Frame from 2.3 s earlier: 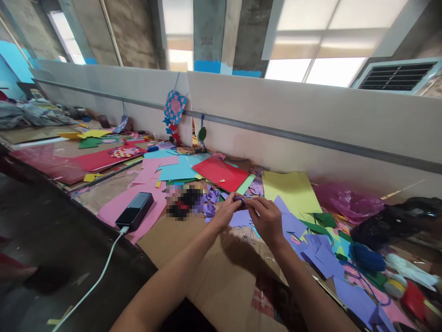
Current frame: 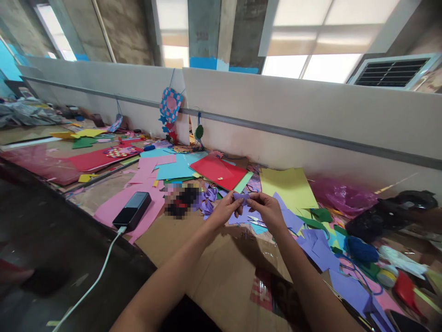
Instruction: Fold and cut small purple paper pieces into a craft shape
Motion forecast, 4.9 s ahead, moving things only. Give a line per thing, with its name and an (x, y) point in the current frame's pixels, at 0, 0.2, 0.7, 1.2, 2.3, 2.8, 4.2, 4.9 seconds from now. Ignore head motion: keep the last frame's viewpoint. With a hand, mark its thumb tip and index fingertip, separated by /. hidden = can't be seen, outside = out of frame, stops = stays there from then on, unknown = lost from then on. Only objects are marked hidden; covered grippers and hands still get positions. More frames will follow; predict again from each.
small metal scissors: (256, 219) (256, 219) (256, 219) (256, 219) (256, 219) (256, 219) (256, 219) (266, 211)
right hand: (245, 199)/(248, 200) (246, 200)/(248, 202) (247, 198)/(247, 198) (245, 199)/(247, 202) (242, 201)/(246, 205) (242, 202)/(245, 207) (264, 201)/(260, 197) (270, 220)/(267, 217)

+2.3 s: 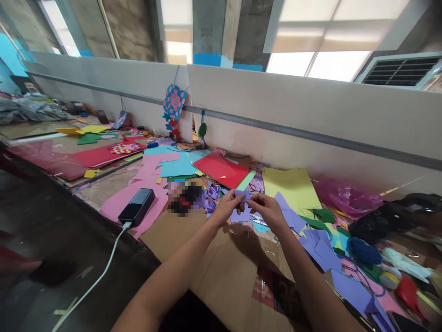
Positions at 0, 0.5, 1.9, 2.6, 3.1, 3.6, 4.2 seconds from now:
small folded purple paper: (245, 196) (243, 196) (246, 196) (250, 202) (253, 206) stops
small metal scissors: (258, 219) (258, 219) (258, 219) (270, 210) stops
left hand: (246, 193)/(242, 199) (246, 194)/(241, 200) (247, 198)/(242, 197) (251, 202)/(248, 200) (256, 207)/(250, 206) stops
right hand: (245, 200)/(249, 204) (245, 201)/(248, 206) (267, 200)/(263, 196) (272, 219)/(269, 216) (269, 214)/(265, 210) (266, 215)/(264, 215) (267, 214)/(264, 215)

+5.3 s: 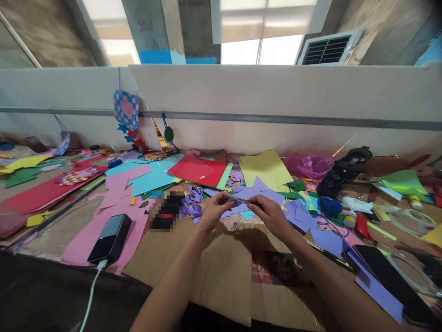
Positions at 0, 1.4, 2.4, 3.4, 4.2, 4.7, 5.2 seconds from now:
small metal scissors: (243, 201) (243, 202) (244, 204) (246, 204) (248, 209) (245, 212) (245, 212)
left hand: (237, 202)/(234, 201) (239, 204)/(234, 202) (239, 205)/(235, 204) (240, 207)/(236, 205) (237, 202)/(233, 201) (230, 194)/(229, 196) (232, 196)/(229, 199)
right hand: (248, 203)/(247, 206) (247, 204)/(246, 207) (247, 205)/(245, 207) (248, 203)/(246, 207) (247, 202)/(242, 199) (236, 194)/(235, 197) (234, 197)/(237, 202)

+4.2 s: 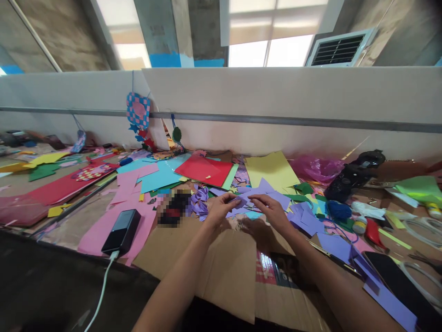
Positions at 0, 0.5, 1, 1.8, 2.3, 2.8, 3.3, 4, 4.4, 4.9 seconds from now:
small folded purple paper: (242, 200) (237, 198) (238, 201) (237, 198) (220, 190) (221, 189) (231, 196) (231, 194) (229, 191) (229, 190)
left hand: (243, 201)/(239, 200) (236, 193)/(234, 196) (238, 195)/(235, 199) (241, 198)/(236, 201) (226, 190)/(221, 189) (221, 188)/(219, 189) (231, 194)/(228, 194) (236, 197)/(234, 195) (230, 192)/(227, 191) (228, 191)/(225, 190)
right hand: (252, 202)/(247, 199) (241, 194)/(241, 196) (240, 197)/(242, 201) (239, 198)/(242, 201) unknown

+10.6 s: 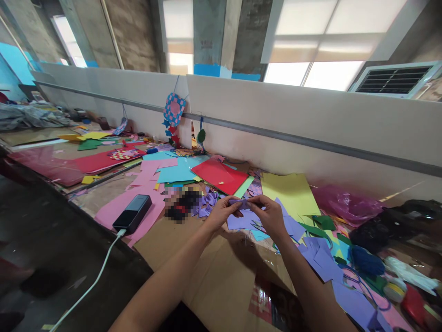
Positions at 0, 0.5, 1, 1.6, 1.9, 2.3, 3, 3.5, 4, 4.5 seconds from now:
small metal scissors: (260, 228) (260, 228) (260, 228) (260, 228) (261, 226) (262, 219) (254, 201) (251, 205) stops
right hand: (247, 202)/(247, 204) (248, 201)/(247, 200) (246, 202)/(246, 201) (251, 205)/(250, 204) (270, 232)/(263, 225) (269, 222)/(265, 220) (260, 206)/(255, 203) (257, 210)/(253, 210) stops

